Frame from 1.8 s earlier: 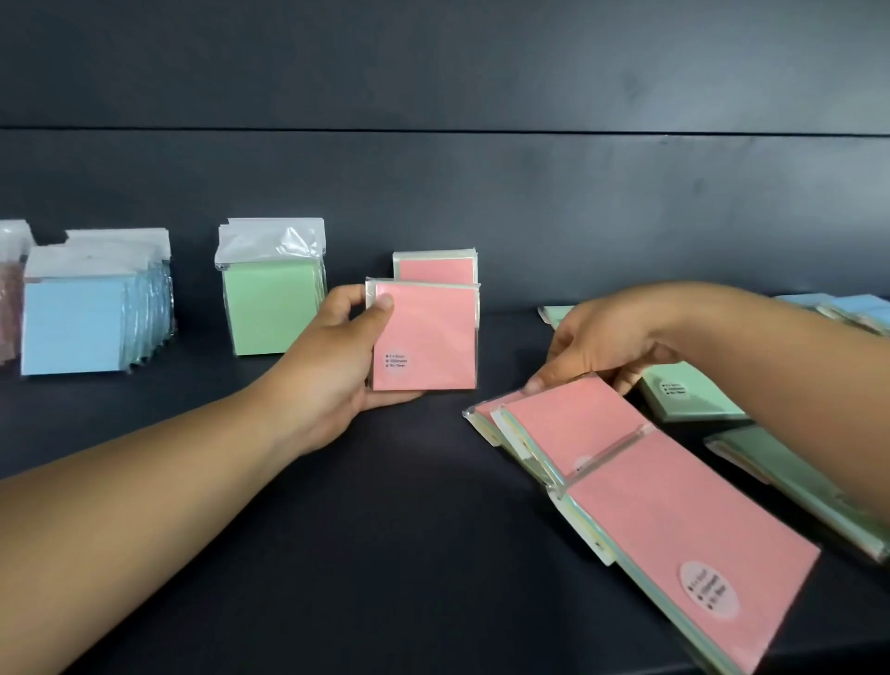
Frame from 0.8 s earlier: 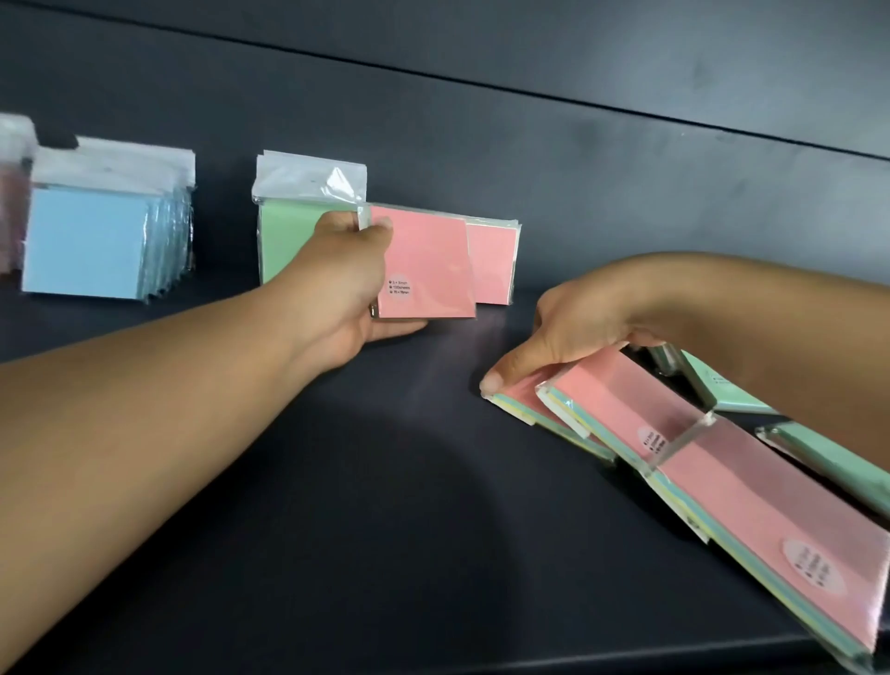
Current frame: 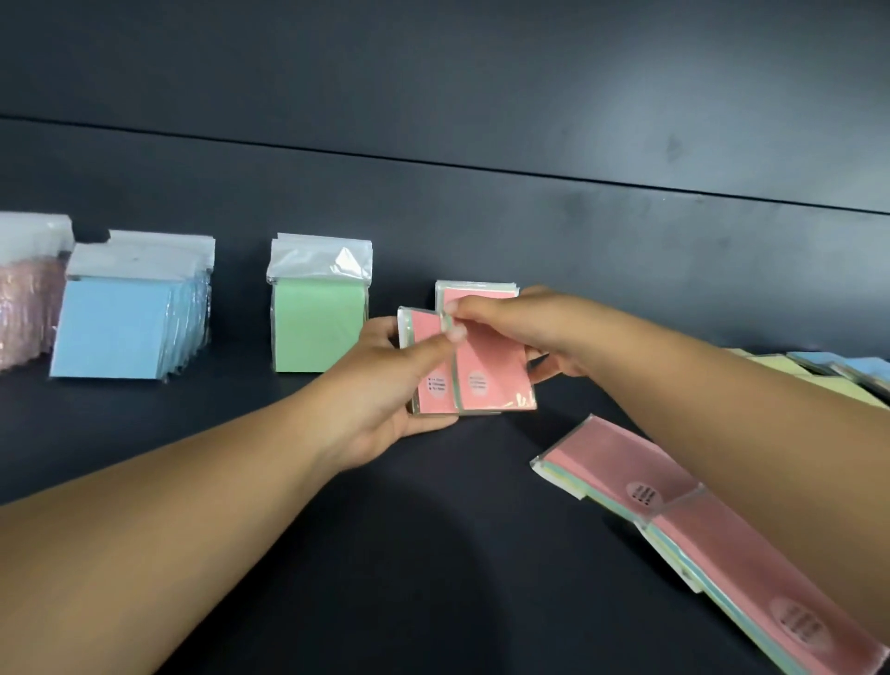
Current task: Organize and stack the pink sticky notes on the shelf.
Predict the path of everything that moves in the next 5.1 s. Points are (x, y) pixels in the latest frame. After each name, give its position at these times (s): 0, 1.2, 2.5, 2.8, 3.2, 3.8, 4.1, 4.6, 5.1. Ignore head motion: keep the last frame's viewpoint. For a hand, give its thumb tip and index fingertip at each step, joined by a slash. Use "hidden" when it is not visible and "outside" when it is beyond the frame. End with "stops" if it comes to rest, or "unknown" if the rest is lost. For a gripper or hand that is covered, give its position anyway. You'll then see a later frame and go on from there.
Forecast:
pink sticky note pack: (428, 365) (414, 344) hidden hidden hidden hidden hidden hidden hidden
pink sticky note pack: (492, 365) (474, 373) hidden hidden hidden hidden hidden hidden hidden
pink sticky note pack: (616, 466) (595, 431) (471, 377) (486, 383) (534, 409) (563, 465) (566, 470) hidden hidden
pink sticky note pack: (758, 585) (758, 585) (758, 585) (758, 585) (738, 573) (605, 410) (581, 402) (542, 416) (531, 396)
left hand: (462, 328)/(442, 321) (468, 346)/(440, 313) (464, 400)/(451, 331) (480, 389)/(463, 336) (538, 423)/(514, 349) (563, 433)/(567, 388) (568, 436)/(569, 388) (532, 490)/(505, 358) (497, 400)/(521, 369)
right hand: (435, 309)/(452, 329) (547, 447)/(578, 393) (525, 313)/(518, 330) (662, 520)/(719, 530) (640, 552)/(705, 560) (563, 351)/(625, 359) (540, 326)/(583, 338) (548, 414)/(527, 366) (541, 394)/(533, 361)

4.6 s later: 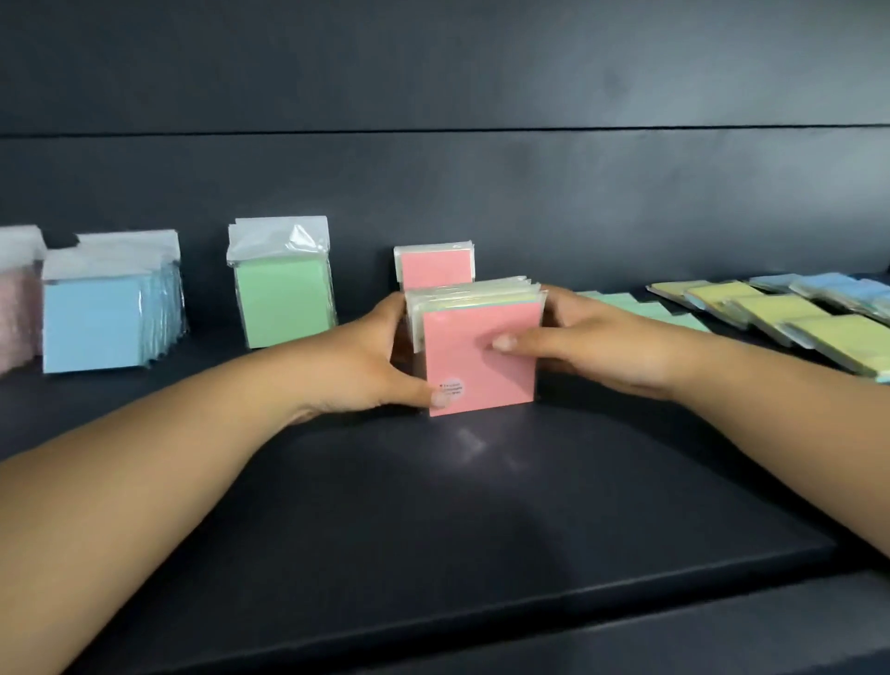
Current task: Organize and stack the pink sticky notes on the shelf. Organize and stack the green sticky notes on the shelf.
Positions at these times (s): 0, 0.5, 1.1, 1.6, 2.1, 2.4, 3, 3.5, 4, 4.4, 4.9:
pink sticky note pack: (480, 355) (474, 340) (438, 291) (438, 293) (437, 294) (438, 296) (460, 280) stops
green sticky note pack: (567, 298) (567, 298) (567, 298) (567, 298) (567, 298) (567, 298) (567, 298) (576, 301) (556, 279) (547, 247) (543, 272)
left hand: (464, 416)/(450, 308) (443, 347)/(460, 316) (413, 288)/(422, 285) (411, 285)/(421, 281) (413, 281)/(412, 278) (406, 269)/(379, 265) (586, 314)/(555, 295) (568, 295)/(545, 303) (557, 269)/(543, 285) (558, 237)/(553, 237) (546, 244)/(537, 272)
right hand: (480, 351)/(468, 312) (482, 336)/(479, 309) (446, 286)/(461, 274) (444, 284)/(446, 289) (447, 278)/(443, 285) (459, 262)/(464, 286) (615, 297)/(600, 319) (615, 269)/(617, 290) (574, 253)/(576, 257) (581, 217)/(580, 212) (586, 286)/(592, 300)

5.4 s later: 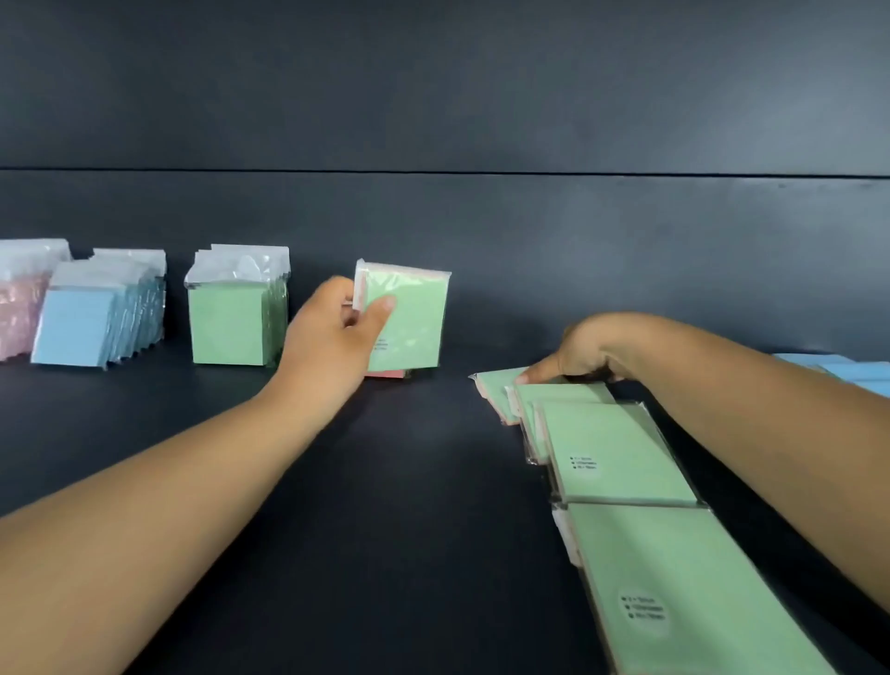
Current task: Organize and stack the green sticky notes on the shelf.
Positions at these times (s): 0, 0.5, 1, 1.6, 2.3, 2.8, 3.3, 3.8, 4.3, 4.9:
green sticky note pack: (403, 319) (392, 326) (380, 299) hidden hidden hidden hidden hidden hidden hidden
green sticky note pack: (501, 387) (511, 369) (445, 324) (414, 303) (431, 355) (405, 345) (425, 344) (408, 347) hidden hidden
green sticky note pack: (559, 397) (559, 397) (559, 397) (559, 397) (559, 397) (531, 426) (504, 346) (462, 360) (445, 369) (447, 365)
left hand: (387, 286)/(381, 299) (375, 292)/(374, 306) (380, 276)/(400, 285) (387, 276)/(415, 280) (420, 334)/(433, 327) (396, 324)/(406, 319) (420, 324)/(424, 322) (454, 356)/(444, 336) (426, 380)/(445, 336) (429, 373)/(449, 344)
right hand: (509, 378)/(550, 389) (509, 380)/(533, 371) (427, 303)/(425, 295) (437, 268)/(457, 282) (514, 369)/(557, 394) (496, 405)/(546, 404) (468, 310)/(499, 316) (404, 288)/(459, 317) (466, 348)/(462, 295) (459, 345)/(466, 350)

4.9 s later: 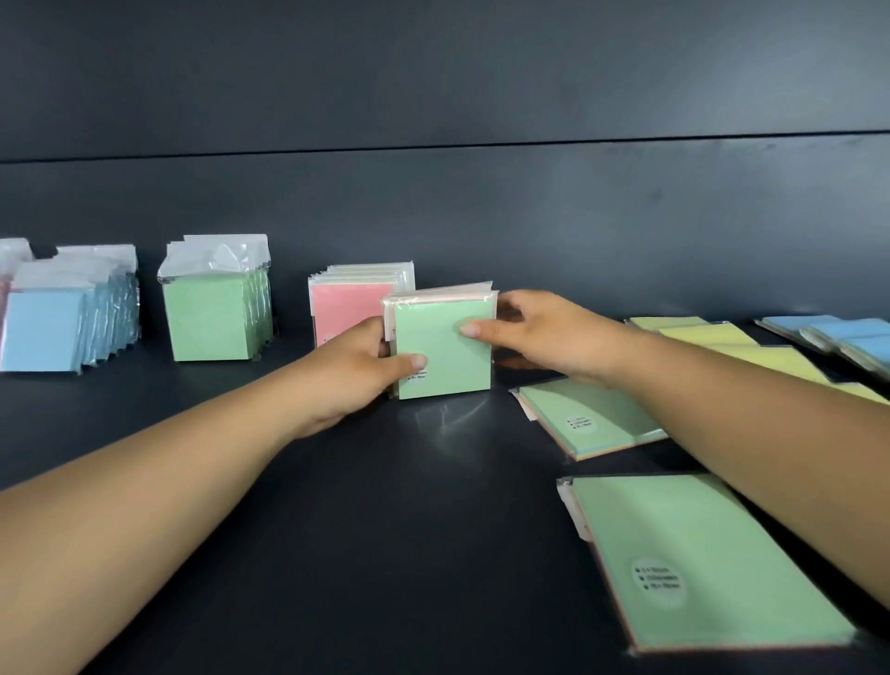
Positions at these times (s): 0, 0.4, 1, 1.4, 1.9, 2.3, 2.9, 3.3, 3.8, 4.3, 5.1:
green sticky note pack: (442, 347) (451, 341) (466, 333) (463, 343) hidden hidden hidden hidden hidden hidden hidden
green sticky note pack: (591, 416) (608, 421) (570, 339) (550, 342) (566, 331) (523, 373) (549, 397) (609, 447) (611, 464) hidden hidden
green sticky note pack: (695, 560) (695, 560) (695, 560) (695, 560) (695, 560) (695, 560) (695, 560) (683, 547) (687, 434) (558, 407) (530, 400)
left hand: (424, 356)/(442, 326) (437, 348)/(447, 335) (470, 333)/(479, 337) (479, 329)/(491, 351) (492, 322)/(519, 341) (476, 387)/(502, 332) (497, 386)/(521, 337) (516, 396)/(552, 366) (525, 417)/(534, 375) (546, 461)/(573, 364) (506, 423)/(537, 375)
right hand: (453, 325)/(460, 331) (526, 417)/(582, 389) (491, 330)/(549, 280) (524, 295)/(544, 296) (526, 286)/(536, 306) (497, 330)/(505, 294) (538, 367)/(535, 392) (646, 531)/(650, 485) (640, 407)/(733, 369) (545, 374)/(579, 313) (568, 370)/(544, 336)

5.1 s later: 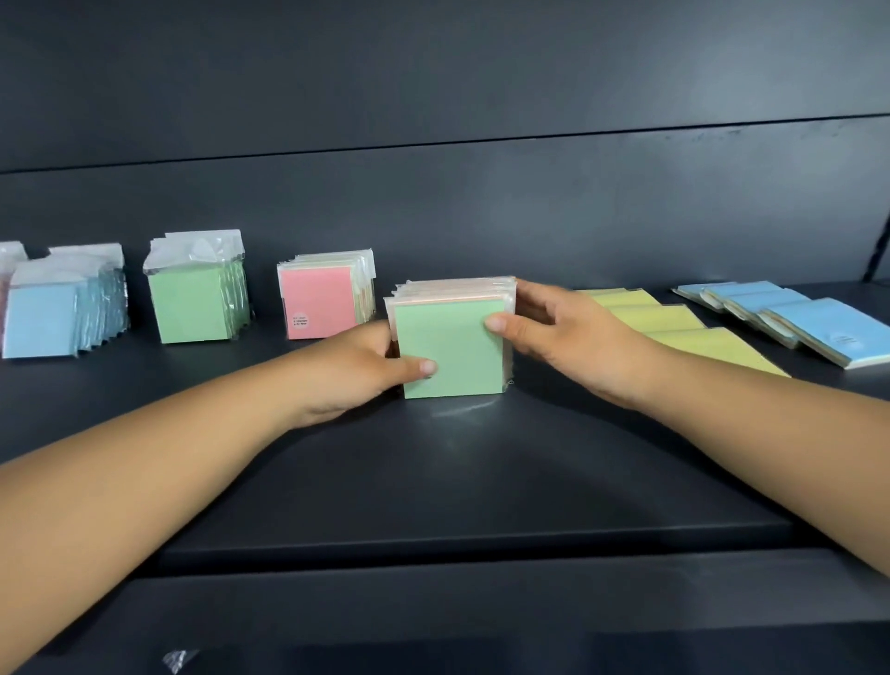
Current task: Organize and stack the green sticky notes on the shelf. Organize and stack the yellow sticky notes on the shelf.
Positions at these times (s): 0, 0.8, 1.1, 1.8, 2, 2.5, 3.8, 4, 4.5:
green sticky note pack: (451, 347) (451, 279) (449, 283) (445, 284) (445, 284) (484, 266) stops
yellow sticky note pack: (601, 292) (601, 292) (601, 292) (601, 292) (601, 292) (601, 292) (591, 248) (566, 271) (591, 244)
left hand: (436, 369)/(462, 330) (442, 289)/(448, 289) (438, 297)/(450, 296) (457, 295)/(440, 281) (448, 297)/(429, 288) (555, 309)/(530, 305) (581, 241)/(583, 238) (567, 252)/(560, 231) (579, 220)/(586, 211)
right hand: (480, 321)/(464, 297) (468, 279)/(464, 290) (471, 282)/(463, 286) (454, 296)/(466, 281) (457, 287)/(472, 292) (636, 266)/(670, 297) (634, 224)/(623, 229) (636, 235)/(618, 248) (633, 234)/(631, 251)

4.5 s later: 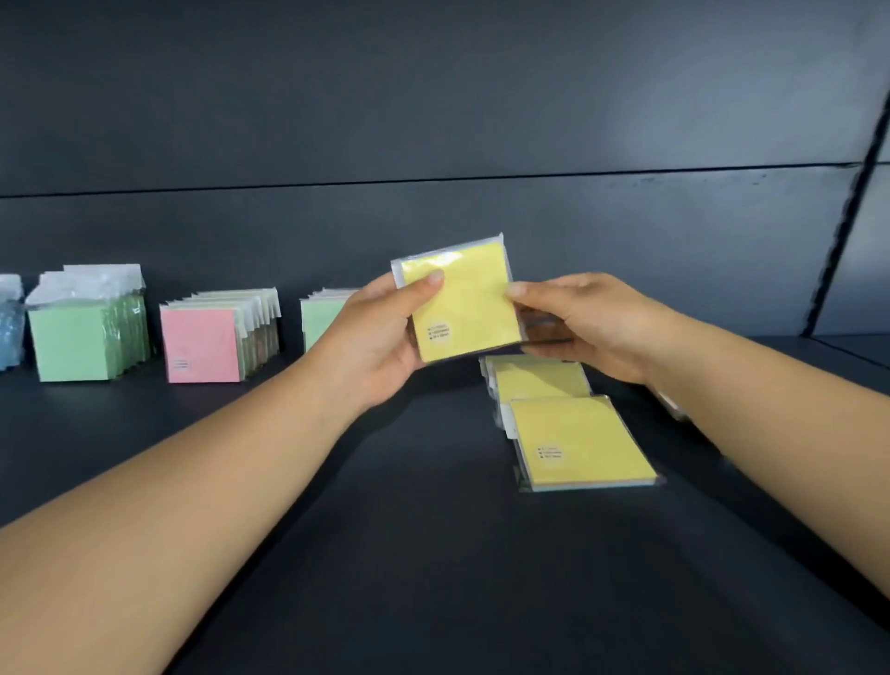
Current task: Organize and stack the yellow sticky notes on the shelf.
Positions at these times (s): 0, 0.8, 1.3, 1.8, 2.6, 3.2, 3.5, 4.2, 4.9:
yellow sticky note pack: (460, 301) (476, 356) (431, 368) hidden hidden hidden hidden hidden hidden
yellow sticky note pack: (521, 359) (521, 359) (521, 359) (521, 359) (521, 375) (502, 391) (528, 355) (522, 303) (496, 374)
yellow sticky note pack: (542, 381) (549, 352) (447, 317) (450, 331) (372, 300) (359, 292) (370, 297) hidden hidden
yellow sticky note pack: (580, 443) (580, 443) (580, 443) (560, 341) (431, 302) (418, 295) (427, 299) (483, 341) hidden
left hand: (443, 276)/(455, 265) (522, 332)/(543, 322) (454, 339)/(449, 295) (461, 344)/(451, 319) (432, 315)/(408, 291) (420, 307)/(391, 288) (431, 313)/(402, 291) (497, 302)/(492, 303) (476, 383)/(483, 331)
right hand: (500, 293)/(499, 310) (540, 340)/(549, 314) (529, 348)/(544, 331) (558, 317)/(555, 300) (506, 364)/(541, 341) (515, 396)/(513, 320) (536, 361)/(522, 317) (532, 299)/(519, 293) (513, 360)/(506, 328)

